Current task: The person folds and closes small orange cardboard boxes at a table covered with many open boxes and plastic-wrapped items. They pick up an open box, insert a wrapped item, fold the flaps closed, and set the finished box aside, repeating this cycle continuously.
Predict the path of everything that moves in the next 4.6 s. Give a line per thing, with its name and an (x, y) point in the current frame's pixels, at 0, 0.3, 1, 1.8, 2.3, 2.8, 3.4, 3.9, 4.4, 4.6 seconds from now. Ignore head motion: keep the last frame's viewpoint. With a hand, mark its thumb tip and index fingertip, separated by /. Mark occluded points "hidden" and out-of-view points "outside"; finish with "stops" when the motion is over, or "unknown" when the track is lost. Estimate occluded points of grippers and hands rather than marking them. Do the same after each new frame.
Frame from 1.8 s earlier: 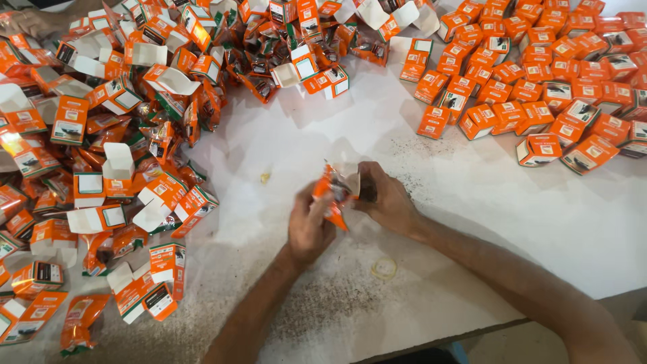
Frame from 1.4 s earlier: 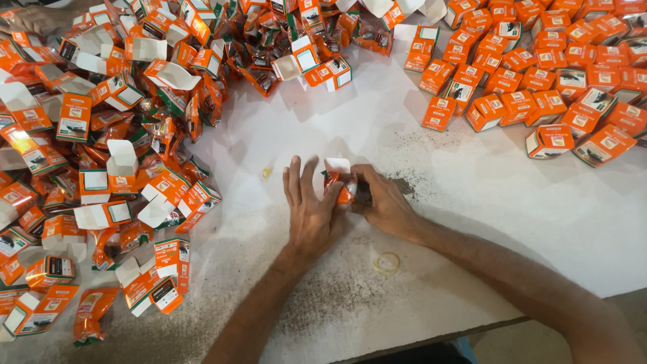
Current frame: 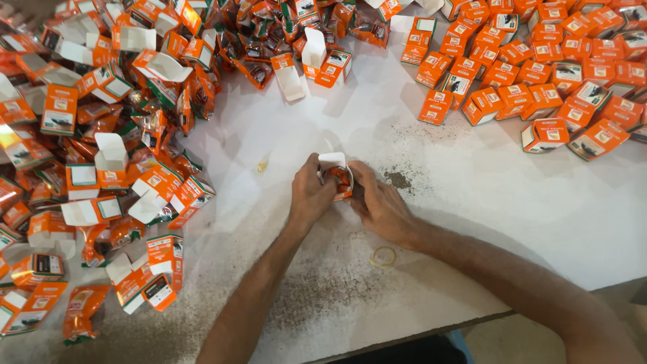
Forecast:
small orange cardboard box: (337, 178) (336, 179) (343, 186) (348, 185) (425, 109) (449, 100) stops
small orange cardboard box: hidden hidden hidden (238, 181) (238, 181) (323, 178) (342, 167) (339, 174) stops
left hand: (330, 176)/(327, 170) (329, 177)/(332, 175) (342, 201)/(341, 178) (334, 209)/(341, 198) (308, 192)/(299, 171) (307, 174)/(313, 162) (234, 68)/(198, 65) (284, 23)/(263, 1) (345, 12)/outside (315, 65)/(316, 32)
right hand: (351, 201)/(351, 166) (354, 200)/(339, 171) (351, 198)/(354, 171) (347, 200)/(348, 166) (415, 119)/(429, 91) (338, 205)/(345, 145) (341, 189)/(344, 152) (339, 195)/(338, 159) (337, 197)/(338, 164) (339, 193)/(338, 158)

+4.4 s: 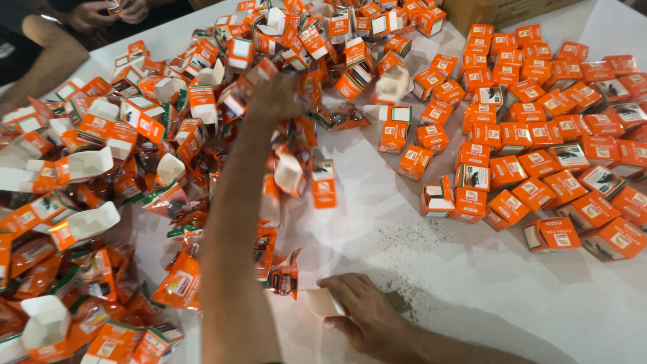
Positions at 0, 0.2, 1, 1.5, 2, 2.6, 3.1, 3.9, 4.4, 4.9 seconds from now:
small orange cardboard box: (326, 301) (325, 300) (322, 292) (361, 302) (359, 325) (353, 335) (347, 325) (353, 334) (362, 332) (444, 225)
orange plastic-wrapped item: hidden hidden (292, 314) (305, 297) outside (358, 337) hidden hidden hidden hidden
small orange cardboard box: hidden hidden (262, 268) (262, 268) (262, 268) (262, 268) (262, 268) (262, 268) (262, 268) (353, 296)
left hand: (313, 100)/(304, 75) (287, 159)/(284, 128) (134, 265)/(99, 251) (314, 308)/(303, 281) outside (359, 338)/(352, 325) (347, 322)/(348, 305) (354, 360)/(351, 341) outside/(358, 352) (361, 338)/(346, 320)
right hand: (327, 322)/(323, 281) (329, 317)/(322, 278) (324, 307)/(324, 266) (367, 324)/(365, 283) (365, 349)/(357, 313) (363, 362)/(353, 317) (360, 361)/(355, 322) (363, 347)/(367, 316) (369, 347)/(359, 330) (364, 355)/(360, 299)

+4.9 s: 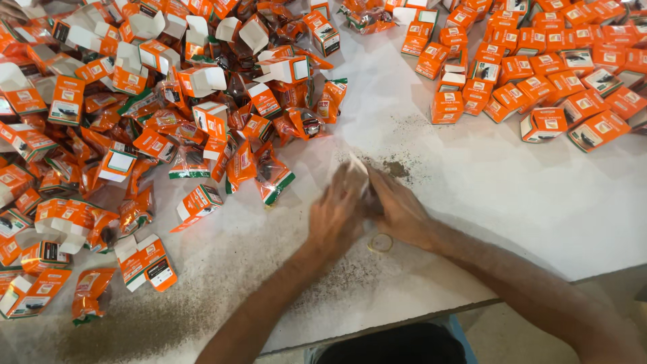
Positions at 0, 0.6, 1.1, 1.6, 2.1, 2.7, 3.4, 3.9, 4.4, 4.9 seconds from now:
small orange cardboard box: (359, 177) (350, 191) (350, 192) (350, 187) (352, 190) (357, 194) (356, 196) (405, 80) stops
orange plastic-wrapped item: (273, 177) (303, 182) (353, 197) (355, 190) hidden hidden hidden hidden hidden hidden
small orange cardboard box: (289, 69) (289, 69) (289, 69) (289, 69) (289, 69) (289, 69) (289, 69) (303, 66) (378, 160) (358, 182)
orange plastic-wrapped item: (305, 122) (305, 122) (305, 122) (305, 122) (305, 122) (305, 122) (305, 122) (305, 122) (326, 156) (349, 195)
left hand: (362, 195)/(352, 178) (310, 194)/(308, 173) (355, 209)/(349, 189) (352, 179)/(351, 178) (348, 185)/(345, 185) (351, 205)/(353, 191) (355, 219)/(358, 203) (296, 66)/(285, 49) (343, 104)/(336, 81) (345, 201)/(345, 188)
right hand: (363, 212)/(366, 165) (361, 212)/(359, 174) (364, 213)/(359, 175) (361, 211)/(362, 174) (364, 210)/(357, 188) (362, 209)/(370, 181) (366, 212)/(350, 180) (375, 172)/(399, 125) (373, 177)/(383, 141) (364, 204)/(365, 173)

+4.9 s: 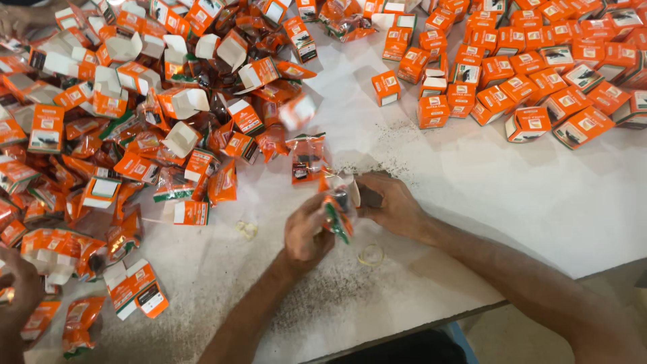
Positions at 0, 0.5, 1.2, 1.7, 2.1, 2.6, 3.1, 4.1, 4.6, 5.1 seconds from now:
small orange cardboard box: (347, 192) (346, 191) (342, 193) (348, 199) (350, 196) (405, 119) stops
orange plastic-wrapped item: (337, 207) (348, 195) (342, 199) hidden hidden hidden hidden hidden hidden hidden
small orange cardboard box: (187, 212) (187, 212) (187, 212) (187, 212) (187, 212) (163, 222) (342, 180) (339, 194) stops
orange plastic-wrapped item: (306, 158) (306, 158) (306, 158) (306, 158) (306, 158) (306, 158) (314, 147) (348, 198) hidden hidden
left hand: (333, 213)/(331, 202) (347, 197)/(347, 185) (327, 193)/(339, 189) (345, 215)/(345, 195) (352, 225)/(344, 212) (202, 225)/(196, 218) (323, 143)/(303, 135) (343, 199)/(340, 188) (339, 184)/(335, 182) (344, 188)/(340, 185)
right hand: (354, 214)/(353, 182) (354, 216)/(348, 180) (358, 214)/(347, 187) (358, 210)/(363, 187) (362, 212)/(353, 199) (350, 202)/(357, 161) (364, 199)/(365, 160) (353, 218)/(349, 180) (354, 214)/(349, 183) (360, 212)/(349, 187)

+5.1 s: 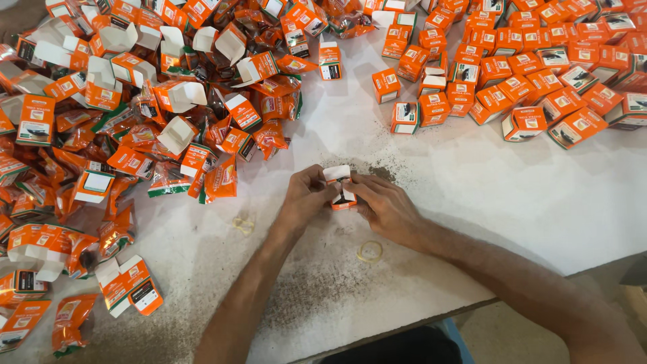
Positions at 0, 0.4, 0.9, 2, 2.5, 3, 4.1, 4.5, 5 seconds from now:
small orange cardboard box: (177, 135) (177, 135) (177, 135) (177, 135) (177, 135) (256, 151) (325, 196) stops
orange plastic-wrapped item: (220, 180) (220, 180) (220, 180) (220, 180) (220, 180) hidden (328, 217) (332, 204) hidden
left hand: (342, 186)/(338, 183) (344, 203)/(342, 188) (341, 213)/(345, 208) (326, 202)/(315, 182) (211, 163)/(179, 154) (224, 175)/(224, 172) (333, 224)/(325, 194) (325, 197)/(316, 187) (322, 199)/(321, 192)
right hand: (358, 209)/(347, 184) (357, 207)/(360, 184) (351, 208)/(348, 161) (381, 170)/(371, 126) unknown

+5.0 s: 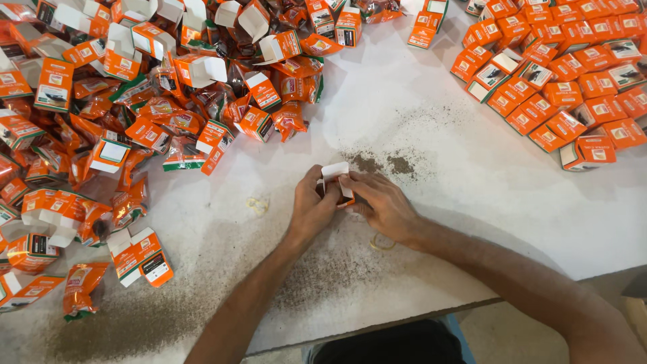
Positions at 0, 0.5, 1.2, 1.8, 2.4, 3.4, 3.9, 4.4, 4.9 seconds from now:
small orange cardboard box: (338, 184) (343, 191) (343, 179) (448, 73) stops
small orange cardboard box: (255, 122) (255, 122) (255, 122) (346, 167) (349, 181) (342, 177) (344, 179) (349, 186) (349, 184)
orange plastic-wrapped item: (289, 119) (289, 119) (289, 119) (289, 119) (319, 181) (344, 179) (342, 180) hidden hidden
left hand: (336, 187)/(337, 179) (336, 200)/(340, 180) (316, 194)/(316, 170) (326, 189)/(332, 156) (326, 186)/(314, 181) (343, 180)/(334, 165) (330, 174)/(337, 177) (346, 202)/(348, 182) (348, 211)/(349, 190)
right hand: (349, 208)/(343, 177) (350, 207)/(351, 182) (362, 187)/(349, 176) (349, 185)/(348, 153) (352, 205)/(351, 173) (350, 202)/(355, 166) (354, 202)/(346, 179) (352, 197)/(361, 169) (356, 202)/(349, 186)

